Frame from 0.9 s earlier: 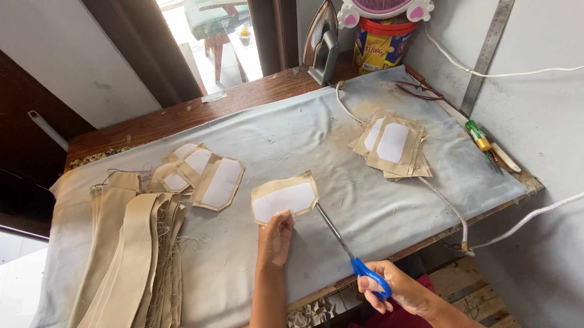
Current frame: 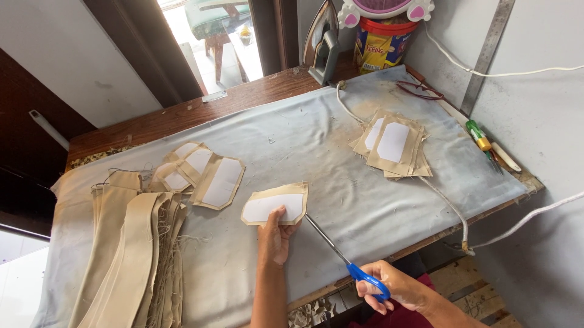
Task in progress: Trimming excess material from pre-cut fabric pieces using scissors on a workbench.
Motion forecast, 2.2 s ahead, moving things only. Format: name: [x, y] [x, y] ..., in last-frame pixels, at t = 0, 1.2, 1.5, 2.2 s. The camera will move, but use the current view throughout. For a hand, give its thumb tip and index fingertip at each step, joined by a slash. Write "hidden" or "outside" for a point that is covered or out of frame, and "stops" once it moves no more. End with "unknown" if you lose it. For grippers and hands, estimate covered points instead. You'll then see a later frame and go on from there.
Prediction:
beige fabric piece with white patch: [275, 205] [277, 205] [275, 199] [281, 173]
blue-handled scissors: [349, 263] [347, 263] [344, 257] [339, 226]
left hand: [283, 208]/[283, 201] [284, 208]/[284, 200] [283, 201]/[284, 196] [289, 176]/[291, 177]
right hand: [354, 287]/[365, 294] [352, 289]/[366, 294] [347, 281]/[358, 288] [343, 246]/[351, 256]

